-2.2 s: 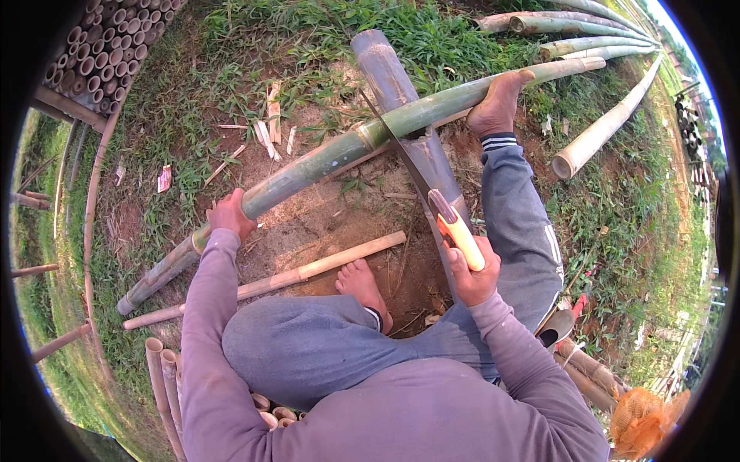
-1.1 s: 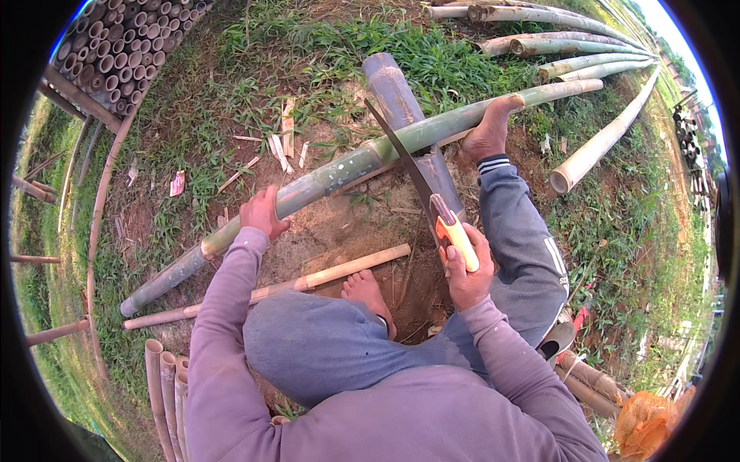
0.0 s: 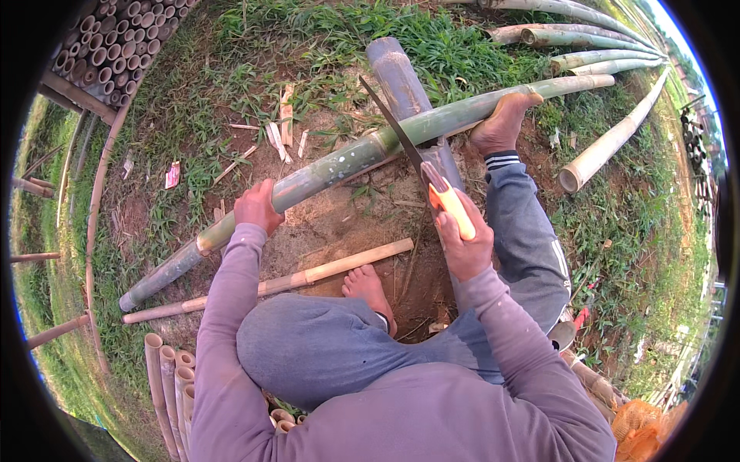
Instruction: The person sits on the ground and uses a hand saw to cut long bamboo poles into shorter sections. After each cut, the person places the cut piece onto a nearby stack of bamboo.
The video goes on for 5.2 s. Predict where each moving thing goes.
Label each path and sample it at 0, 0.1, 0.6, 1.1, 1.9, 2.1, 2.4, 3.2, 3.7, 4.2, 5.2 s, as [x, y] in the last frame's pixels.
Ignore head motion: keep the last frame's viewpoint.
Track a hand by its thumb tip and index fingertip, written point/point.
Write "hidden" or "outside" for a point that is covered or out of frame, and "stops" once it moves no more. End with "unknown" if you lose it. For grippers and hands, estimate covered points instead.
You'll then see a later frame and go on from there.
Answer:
hand saw with orange handle: [421, 169] [447, 218] [444, 211] [449, 208] [416, 144] [411, 141] [447, 208] [439, 180] [430, 169] [410, 145] [410, 144]
left hand: [278, 213]/[270, 189] [280, 214]/[272, 190] [279, 215]/[271, 189] [285, 209]/[278, 186] [282, 218]/[284, 191] [297, 207]/[287, 178] [294, 210]/[286, 183] [296, 209]/[292, 179] [300, 210]/[290, 185] stops
right hand: [442, 210]/[453, 188] [470, 276]/[482, 247] [464, 262]/[474, 237] [467, 257]/[478, 231] [441, 191]/[454, 169] [433, 189]/[447, 167] [467, 261]/[480, 235] [463, 227]/[472, 203] [457, 211]/[464, 188] [446, 191]/[455, 170] [439, 208]/[453, 183]

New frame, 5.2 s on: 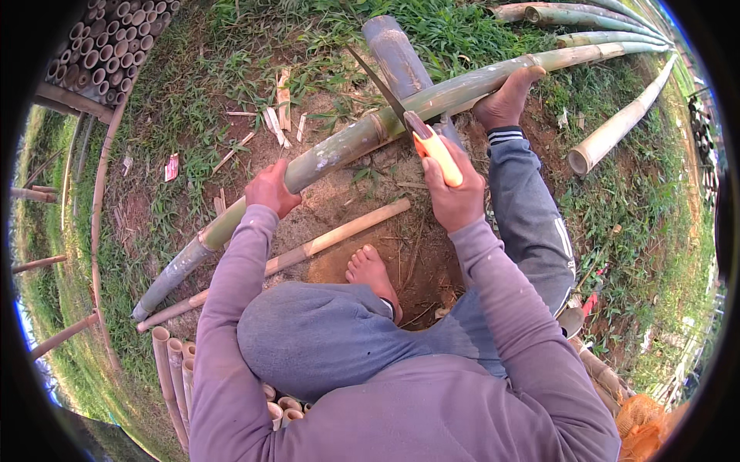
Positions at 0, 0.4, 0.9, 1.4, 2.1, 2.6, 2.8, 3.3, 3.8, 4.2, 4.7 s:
hand saw with orange handle: [406, 117] [417, 142] [416, 125] [399, 98] [445, 174] [466, 196] [405, 96] [390, 97] [394, 105] [424, 161] [394, 181]
long green and tan bamboo pole: [376, 127] [371, 125] [381, 122] [372, 122] [374, 125] [386, 122] [384, 120] [373, 124] [374, 124] [489, 75] [489, 75]
green bamboo section with white blotches: hidden hidden hidden hidden hidden hidden hidden hidden hidden [272, 220] [227, 275]
left hand: [302, 193]/[291, 166] [293, 198]/[281, 172] [301, 194]/[291, 166] [299, 188]/[292, 156] [299, 190]/[287, 166] [307, 186]/[297, 159] [310, 181]/[298, 157] [302, 188]/[289, 162] [300, 189]/[288, 164] [313, 217]/[305, 186] [313, 258]/[304, 227]
right hand: [439, 183]/[454, 157] [439, 195]/[453, 168] [440, 177]/[452, 153] [418, 125]/[433, 113] [476, 232]/[486, 219] [488, 257]/[497, 245] [426, 141]/[439, 134] [409, 133]/[422, 127] [420, 151]/[432, 144] [447, 211]/[459, 198] [394, 207]/[397, 180]

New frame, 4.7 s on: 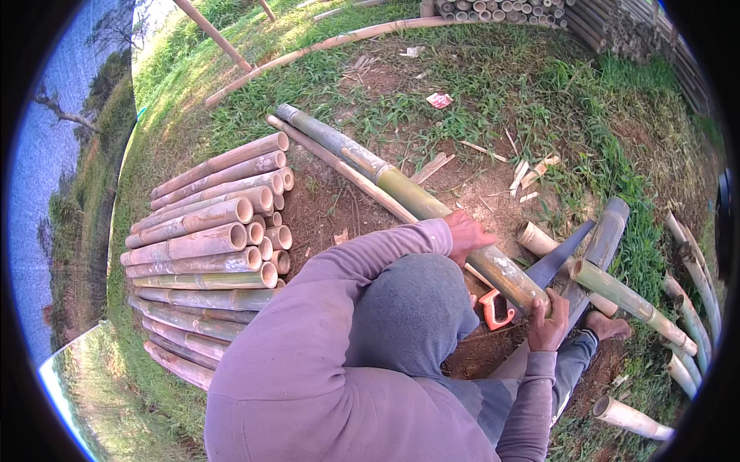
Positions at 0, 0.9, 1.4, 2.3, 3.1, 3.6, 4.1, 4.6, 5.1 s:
long green and tan bamboo pole: [630, 303] [630, 303] [630, 303] [630, 303] [645, 308] [634, 290] [574, 269] [521, 232] [521, 232]
green bamboo section with white blotches: [410, 196] [207, 248] [204, 273] [211, 288] hidden hidden hidden hidden hidden
thin tan bamboo stick: [370, 188] [370, 188] [370, 188] [370, 188] [370, 188] [370, 188] [370, 188] [405, 219] [370, 205]
left hand: [459, 262]/[479, 244] [264, 262]/[265, 235] [260, 290]/[252, 269] [315, 275]/[282, 250] [570, 276]/[593, 245] [571, 264]/[583, 243] [393, 174]/[420, 149] [415, 234]/[432, 211] [379, 213]/[386, 199]
right hand: [535, 299]/[548, 291] [362, 231]/[371, 205] [525, 264]/[525, 260] [498, 337]/[503, 333] [483, 338]/[494, 331] [550, 326]/[551, 322] [570, 246]/[550, 242] [486, 282]/[502, 273] [474, 325]/[491, 308]

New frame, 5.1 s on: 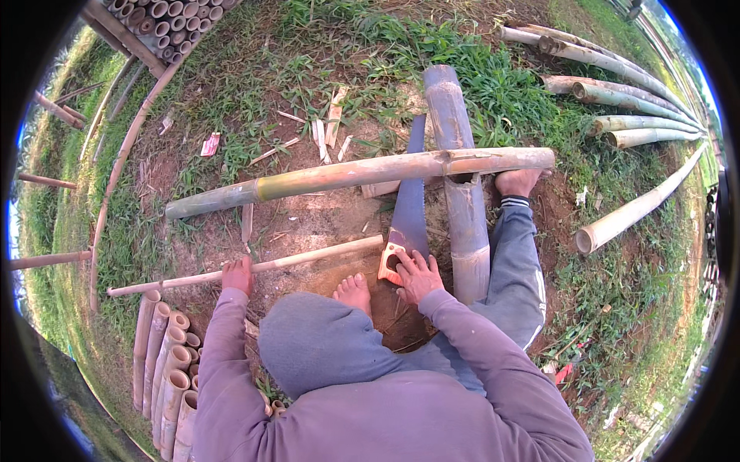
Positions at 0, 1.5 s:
thin tan bamboo stick: [249, 269] [394, 169]
left hand: [253, 277]/[247, 261] [414, 182]/[414, 155]
right hand: [400, 292]/[401, 266] [507, 176]/[509, 159]

